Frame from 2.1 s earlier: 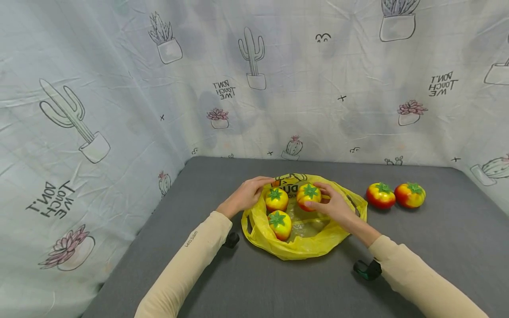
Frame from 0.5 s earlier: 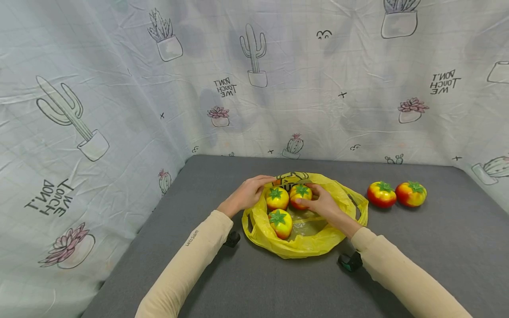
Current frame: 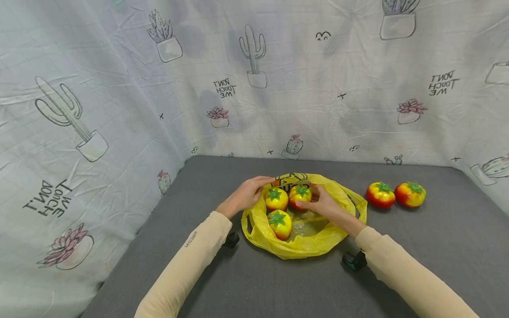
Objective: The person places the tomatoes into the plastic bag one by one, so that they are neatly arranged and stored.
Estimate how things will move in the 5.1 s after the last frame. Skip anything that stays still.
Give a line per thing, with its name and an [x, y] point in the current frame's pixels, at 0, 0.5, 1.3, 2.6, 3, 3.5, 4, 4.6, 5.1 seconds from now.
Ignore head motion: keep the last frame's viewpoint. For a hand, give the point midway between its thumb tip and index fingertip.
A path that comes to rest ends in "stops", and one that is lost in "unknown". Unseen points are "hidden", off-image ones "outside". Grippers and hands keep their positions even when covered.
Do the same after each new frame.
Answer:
right hand: [303, 193] [311, 195] [328, 190] [390, 173] [406, 173] [423, 174] [431, 179] [439, 186] [433, 187]

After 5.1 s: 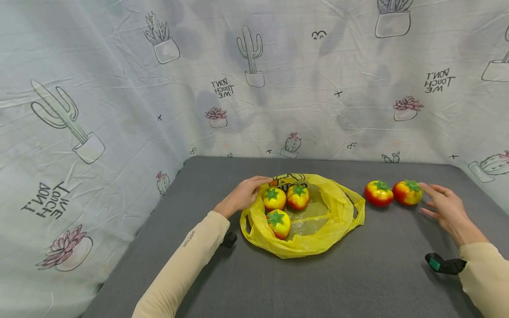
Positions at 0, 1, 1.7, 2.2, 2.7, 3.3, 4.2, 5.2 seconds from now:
red and yellow tomato: [407, 193] [407, 192] [409, 193] [413, 192] [419, 190] [415, 184] [384, 175] [345, 185]
right hand: [431, 185] [413, 185] [416, 189] [421, 188] [426, 185] [423, 178] [388, 168] [348, 180]

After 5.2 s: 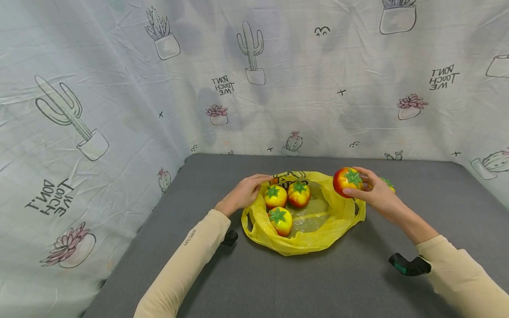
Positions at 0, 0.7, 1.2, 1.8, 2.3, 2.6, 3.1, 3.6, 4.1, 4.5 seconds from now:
red and yellow tomato: [348, 182] [325, 197] [315, 207] [307, 216] stops
right hand: [350, 178] [324, 193] [313, 204] [306, 213] [305, 214] [304, 214] [304, 214] [308, 212] [318, 203] [328, 194]

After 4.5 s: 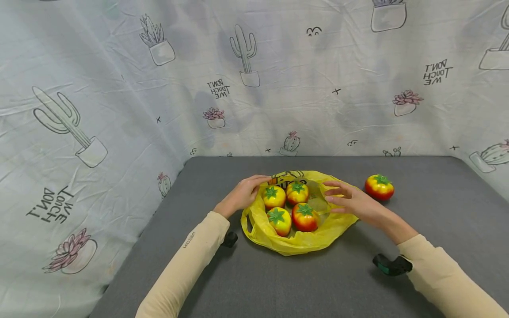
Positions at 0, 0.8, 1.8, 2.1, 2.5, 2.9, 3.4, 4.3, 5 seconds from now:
right hand: [325, 192] [358, 173] [396, 171] [402, 174] [404, 180] [398, 182] [389, 182] [387, 183] [382, 176]

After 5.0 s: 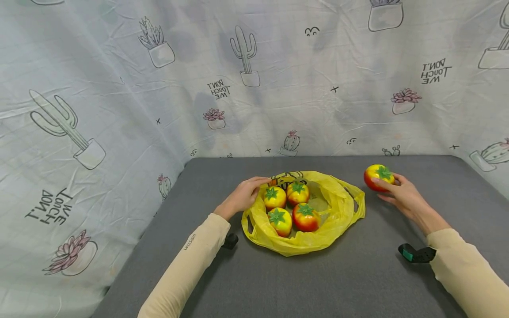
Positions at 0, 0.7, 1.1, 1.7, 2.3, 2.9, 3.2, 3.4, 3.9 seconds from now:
red and yellow tomato: [379, 178] [362, 176] [354, 177] [342, 182] [325, 195] [322, 200] [322, 202] [321, 202] hidden
right hand: [382, 176] [364, 173] [356, 175] [343, 180] [327, 194] [321, 197] stops

